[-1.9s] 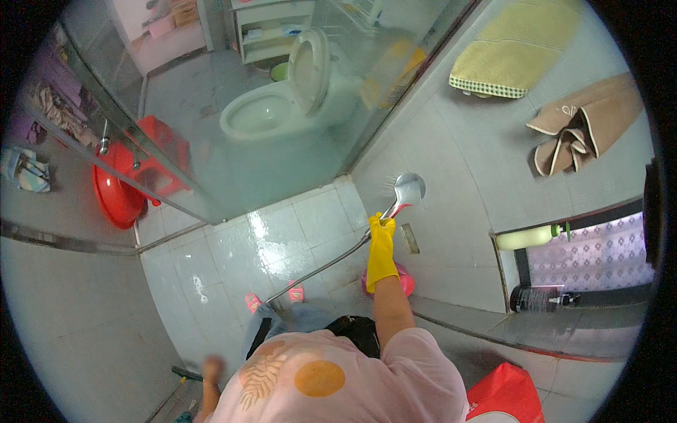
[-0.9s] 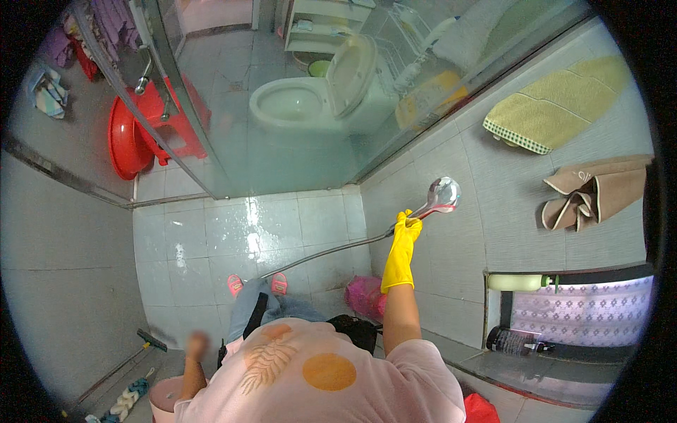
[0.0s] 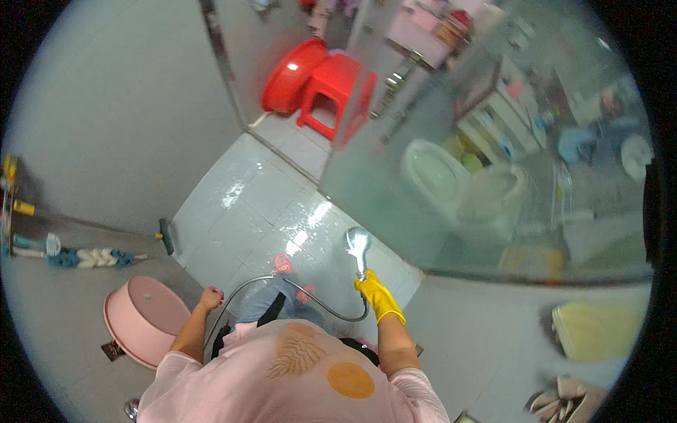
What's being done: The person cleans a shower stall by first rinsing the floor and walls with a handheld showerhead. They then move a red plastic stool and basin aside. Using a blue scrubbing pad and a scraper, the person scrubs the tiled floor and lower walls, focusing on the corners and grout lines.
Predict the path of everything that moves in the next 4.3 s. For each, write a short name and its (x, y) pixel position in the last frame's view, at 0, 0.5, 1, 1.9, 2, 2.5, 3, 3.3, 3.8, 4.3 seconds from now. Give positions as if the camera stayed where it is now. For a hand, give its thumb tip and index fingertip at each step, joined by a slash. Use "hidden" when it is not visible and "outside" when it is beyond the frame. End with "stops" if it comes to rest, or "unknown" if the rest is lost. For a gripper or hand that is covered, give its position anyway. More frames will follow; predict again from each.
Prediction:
chrome handheld showerhead: (360, 247) (225, 191) (194, 233) (251, 349) (263, 364) (262, 356) (254, 356) stops
left hand: (221, 292)/(221, 294) (237, 318)/(240, 319) (294, 332)/(296, 330) (384, 309)/(383, 307) (370, 332)/(370, 331) (213, 400)/(211, 410) (204, 411)/(210, 417) (202, 413)/(204, 418) (183, 422)/outside outside
right hand: (359, 283)/(363, 276) (252, 216)/(249, 199) (227, 234)/(219, 229) (231, 322)/(233, 331) (234, 332)/(237, 340) (244, 327)/(244, 338) (233, 327)/(234, 339) stops

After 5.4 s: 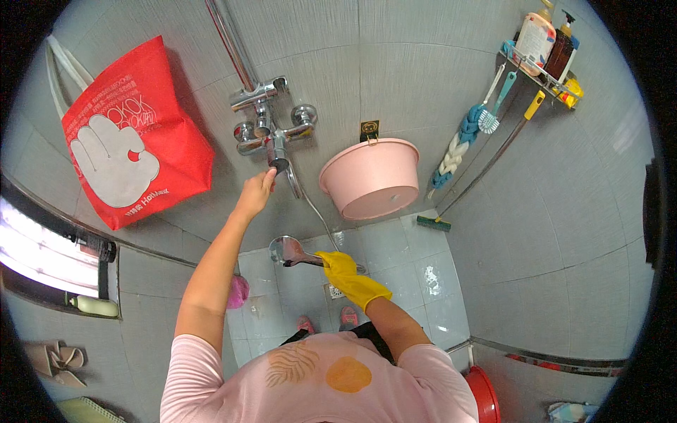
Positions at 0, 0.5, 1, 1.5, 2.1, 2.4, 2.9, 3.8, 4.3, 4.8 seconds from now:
chrome handheld showerhead: (293, 253) (293, 254) (295, 255) (297, 253) (299, 262) (302, 250) (292, 235) (216, 253) (238, 277) (236, 355)
chrome faucet lever: (274, 170) (273, 170) (268, 170) (271, 172) (275, 171) (279, 177) (288, 173) stops
left hand: (273, 170)/(271, 185) (274, 170)/(271, 186) (271, 172)/(257, 162) (265, 122)/(272, 129) (280, 174)/(273, 169) (277, 184)/(271, 175) (270, 356)/(267, 354) (278, 378)/(277, 377) (314, 389)/(317, 387) (312, 388)/(315, 387)
right hand: (325, 262)/(320, 254) (325, 262)/(320, 254) (327, 263)/(322, 254) (327, 263)/(323, 255) (330, 262)/(322, 256) (331, 253)/(324, 246) (319, 240)/(310, 232) (242, 261)/(232, 252) (262, 265)/(250, 263) (247, 332)/(236, 336)

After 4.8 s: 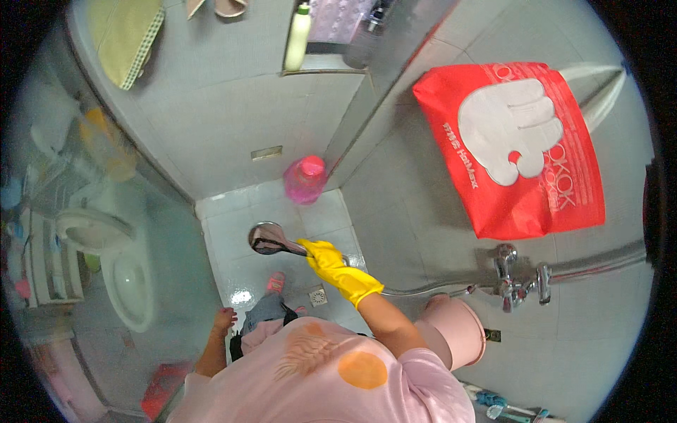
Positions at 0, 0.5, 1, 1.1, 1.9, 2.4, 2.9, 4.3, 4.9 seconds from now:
chrome handheld showerhead: (275, 241) (249, 229) (245, 227) (242, 228) (278, 244) (244, 225) (225, 171) (256, 210) (243, 306)
chrome faucet lever: (471, 290) (471, 290) (487, 292) (485, 303) stops
left hand: (232, 307)/(232, 307) (266, 232)/(269, 231) (260, 230)/(264, 232) (261, 232)/(265, 234) (293, 254)/(298, 257) (270, 243)/(266, 228) (174, 285)/(168, 280) (223, 399)/(222, 397) (215, 413)/(212, 411)
right hand: (310, 254)/(301, 241) (328, 250)/(331, 240) (471, 289)/(477, 289) (470, 295)/(480, 294) (315, 280)/(315, 258) (269, 256)/(270, 240) (245, 226)/(254, 218) (263, 255)/(260, 247) (269, 336)/(265, 328)

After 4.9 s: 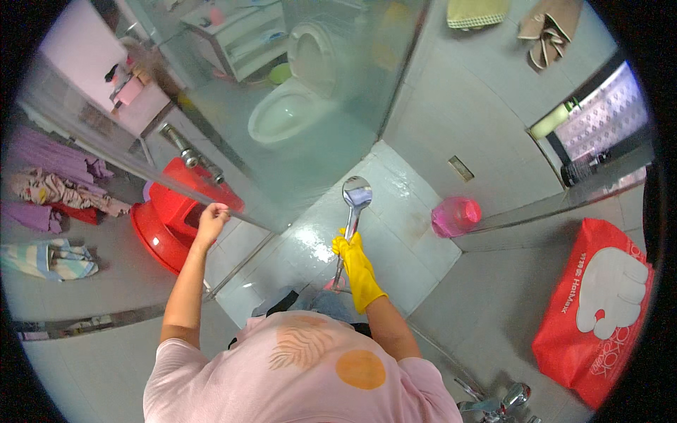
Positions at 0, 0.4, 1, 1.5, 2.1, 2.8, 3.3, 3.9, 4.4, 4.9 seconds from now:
chrome handheld showerhead: (355, 201) (323, 217) (267, 245) (221, 267) (361, 194) (375, 183) (460, 158) (483, 141) (405, 223) (425, 271)
glass shower door: (206, 143) (191, 148) (191, 148) (191, 148) (191, 148) (191, 148) (199, 112) (207, 115) (207, 136) (203, 148)
left hand: (226, 211)/(226, 208) (207, 273)/(208, 270) (196, 318)/(197, 317) (198, 326)/(200, 326) (197, 269)/(199, 264) (184, 193)/(178, 185) (174, 190)/(172, 187) (174, 187)/(173, 188) (170, 184)/(167, 184) (166, 183)/(165, 184)
right hand: (338, 237)/(342, 230) (312, 256)/(319, 248) (275, 283)/(276, 276) (242, 298)/(243, 288) (341, 229)/(351, 222) (361, 216)/(370, 211) (430, 185)/(437, 178) (445, 174)/(457, 168) (416, 257)/(420, 247) (421, 302)/(425, 296)

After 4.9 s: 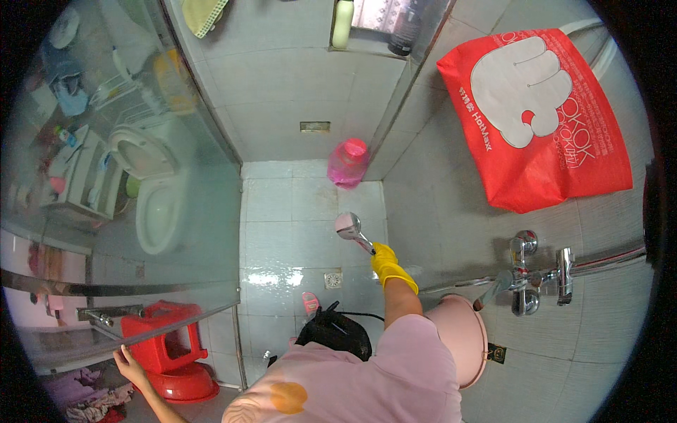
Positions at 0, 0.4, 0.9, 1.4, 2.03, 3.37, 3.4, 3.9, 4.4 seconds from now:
chrome handheld showerhead: (352, 229) (352, 225) (353, 219) (362, 285) (358, 345) (584, 333) (602, 326) hidden (626, 310)
left hand: (121, 346)/(122, 347) (128, 347)/(125, 347) (214, 293)/(214, 290) (264, 242)/(265, 238) (305, 257)/(309, 255) (415, 268)/(416, 261) (399, 263)/(399, 257) (248, 255)/(248, 258) (253, 265)/(254, 267)
right hand: (374, 254)/(372, 246) (377, 246)/(374, 240) (375, 248)/(375, 237) (372, 314)/(375, 304) (349, 373)/(353, 369) (534, 328)/(542, 321) (554, 325)/(565, 313) (611, 309)/(619, 275) (584, 310)/(595, 288)

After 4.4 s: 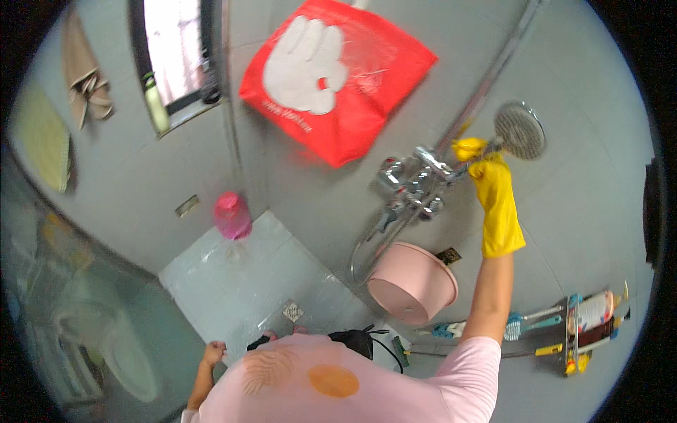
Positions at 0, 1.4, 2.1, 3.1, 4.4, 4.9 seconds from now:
left hand: (220, 346)/(223, 347) (291, 364)/(277, 348) outside outside outside outside
right hand: (471, 170)/(465, 148) (235, 354)/(223, 360) outside outside outside (95, 418)/(96, 411)

